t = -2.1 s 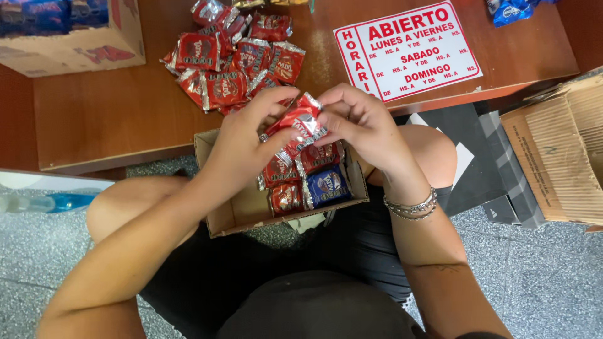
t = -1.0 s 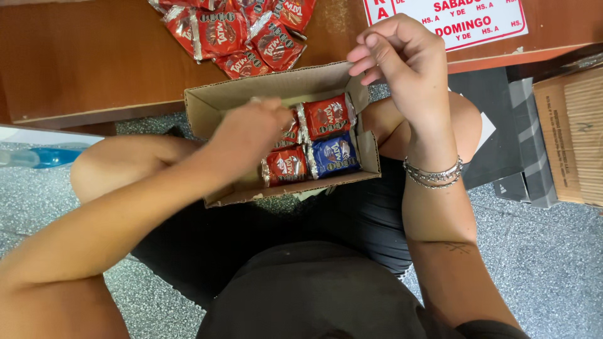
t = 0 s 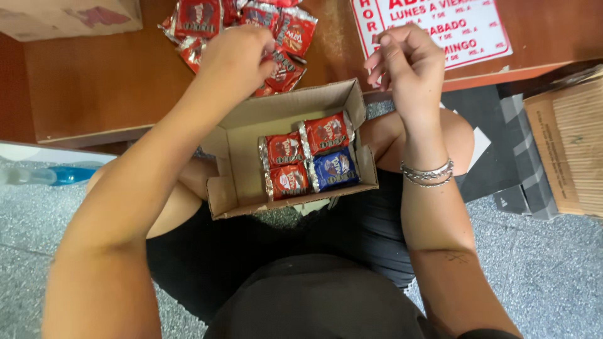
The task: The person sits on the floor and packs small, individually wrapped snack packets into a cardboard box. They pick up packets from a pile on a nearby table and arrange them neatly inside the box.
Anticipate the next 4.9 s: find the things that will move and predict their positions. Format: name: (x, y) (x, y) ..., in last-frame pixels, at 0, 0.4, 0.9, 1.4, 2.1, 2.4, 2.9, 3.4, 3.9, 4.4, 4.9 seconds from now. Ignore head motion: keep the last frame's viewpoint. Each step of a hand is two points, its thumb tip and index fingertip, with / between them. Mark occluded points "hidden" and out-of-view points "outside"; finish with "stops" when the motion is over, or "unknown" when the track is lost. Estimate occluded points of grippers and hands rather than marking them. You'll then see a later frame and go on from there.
red Tatin snack packet: (285, 72) (289, 71) (373, 48) (392, 70) (338, 48) (279, 148) (294, 144) (294, 140) (293, 146) (288, 150) (288, 150)
red Tatin snack packet: (296, 33) (296, 33) (296, 33) (296, 33) (296, 33) (296, 33) (296, 33) (296, 33) (296, 33) (307, 29) (347, 52)
left hand: (272, 72)/(271, 59) (259, 74)/(294, 65) (330, 80)/(338, 39) (341, 57)/(344, 55) (319, 62)/(326, 54) (272, 148)/(282, 142) (290, 145)/(290, 136) (286, 163)/(284, 132) (272, 175)/(284, 140) (290, 64)/(284, 47) (336, 71)/(362, 33)
right hand: (386, 42)/(382, 50) (392, 42)/(385, 50) (363, 69)/(355, 59) (429, 55)/(406, 73) (352, 100)/(356, 93) (413, 69)/(390, 57) (397, 57)/(381, 55) (361, 64)/(352, 77) (362, 64)/(355, 78) (376, 50)/(369, 64) (383, 50)/(376, 50)

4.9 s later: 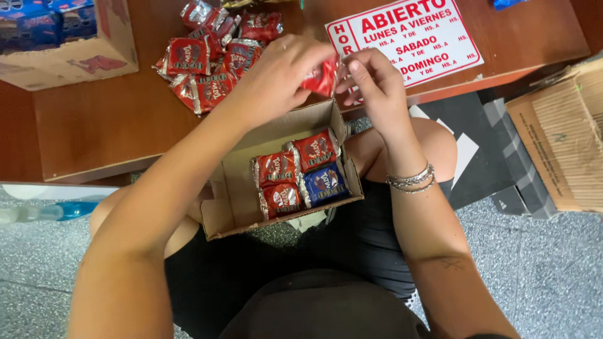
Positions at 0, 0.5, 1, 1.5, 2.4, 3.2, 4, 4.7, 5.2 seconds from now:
red Tatin snack packet: (321, 76) (314, 76) (271, 167) stops
red Tatin snack packet: (187, 56) (187, 56) hidden hidden (188, 57) (209, 46) (232, 61) (286, 135) (278, 197)
left hand: (314, 93)/(333, 59) (289, 87)/(290, 45) (278, 207)/(282, 194) (275, 193)/(280, 159) (191, 86)/(190, 37) (332, 158)/(324, 137) (246, 85)/(236, 44) (290, 156)/(288, 147) (273, 203)/(271, 193)
right hand: (353, 71)/(348, 71) (328, 99)/(332, 77) (346, 84)/(343, 78) (334, 88)/(333, 84) (349, 74)/(345, 80) (357, 73)/(350, 82) (355, 76)/(347, 83) (317, 140)/(324, 132) (327, 107)/(328, 100)

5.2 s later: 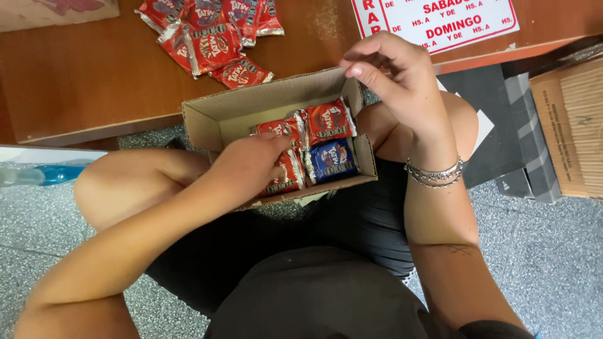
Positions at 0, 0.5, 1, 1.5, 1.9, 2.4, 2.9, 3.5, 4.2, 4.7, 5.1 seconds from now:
red Tatin snack packet: (214, 47) (214, 47) (214, 47) (225, 39) (237, 132) (243, 150) (238, 136) (238, 138) hidden hidden hidden
red Tatin snack packet: (176, 44) (176, 44) (176, 44) (176, 44) (176, 44) (176, 44) (176, 44) (195, 53) (241, 144) (234, 138) (234, 138)
red Tatin snack packet: (162, 10) (162, 10) (162, 10) (162, 10) (162, 10) (162, 10) (162, 10) (162, 10) (162, 10) outside (177, 3)
left hand: (278, 178)/(276, 167) (289, 159)/(297, 161) (271, 146)/(267, 137) (232, 77)/(227, 22) (223, 141)/(247, 135) (233, 151)/(244, 153) (244, 179)/(242, 180) (194, 89)/(201, 31) (235, 151)/(248, 148) (180, 40)/(177, 24) (179, 43)/outside
right hand: (351, 74)/(353, 65) (351, 69)/(352, 69) (361, 58)/(358, 60) (355, 61)/(351, 59) (351, 63)/(349, 63) (345, 72)/(342, 69) (340, 78)/(343, 67) (343, 79)/(342, 69) (340, 82)/(340, 70) stops

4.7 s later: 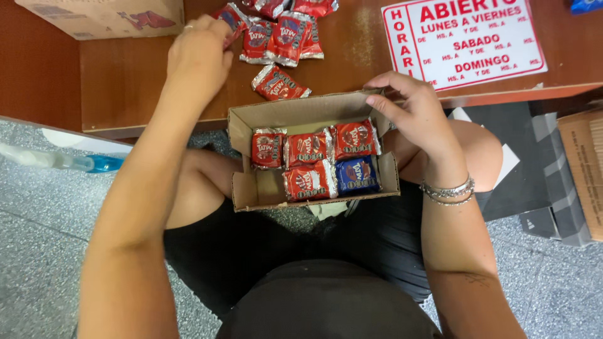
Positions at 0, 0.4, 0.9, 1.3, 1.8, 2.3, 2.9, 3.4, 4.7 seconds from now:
red Tatin snack packet: (230, 24) (237, 28) (264, 191) (269, 186) stops
red Tatin snack packet: (280, 84) (280, 84) (280, 84) (280, 84) (280, 84) (284, 92) (261, 90) (271, 151) (272, 150)
left hand: (232, 58)/(232, 44) (231, 60)/(239, 1) (260, 186)/(280, 193) (256, 175)/(250, 184) (246, 74)/(247, 77) (264, 100)/(295, 86) (254, 120)/(279, 65) (285, 184)/(267, 152) (265, 166)/(268, 156)

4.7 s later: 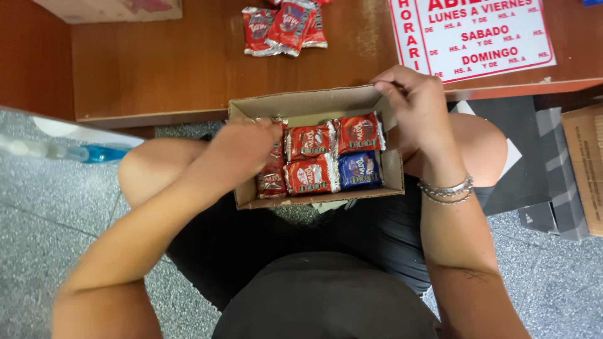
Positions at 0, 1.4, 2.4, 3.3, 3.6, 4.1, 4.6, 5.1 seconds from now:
red Tatin snack packet: (291, 25) (311, 60) (310, 137) stops
red Tatin snack packet: (259, 30) (259, 30) (267, 29) (309, 174) stops
red Tatin snack packet: (316, 30) (316, 30) (316, 30) (316, 30) (316, 30) (317, 27) (276, 128) (272, 135)
left hand: (266, 158)/(268, 148) (318, 90)/(308, 59) (272, 48)/(262, 20) (292, 199)/(321, 167) (303, 196)/(322, 167) (342, 21)/(296, 15) (291, 140)/(258, 125) (261, 128)/(257, 138)

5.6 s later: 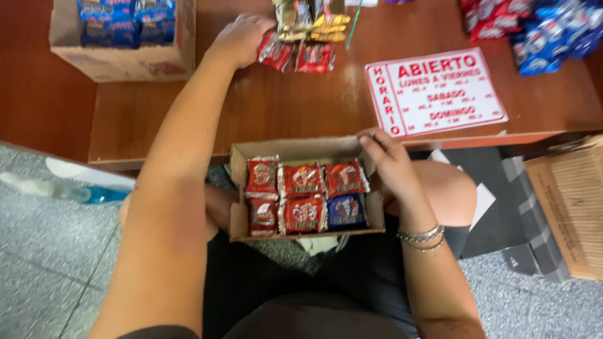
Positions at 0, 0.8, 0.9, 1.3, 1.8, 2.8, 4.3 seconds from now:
red Tatin snack packet: (258, 40) (271, 206) (268, 214) (261, 215) stops
red Tatin snack packet: (275, 52) (275, 52) (275, 52) (275, 52) (279, 53) (287, 56) (272, 178)
left hand: (263, 53)/(278, 32) (282, 215)/(260, 196) (279, 213)/(255, 198) (264, 168)/(257, 162) (306, 227)/(294, 196) (291, 80)/(280, 55) (269, 188)/(264, 174)

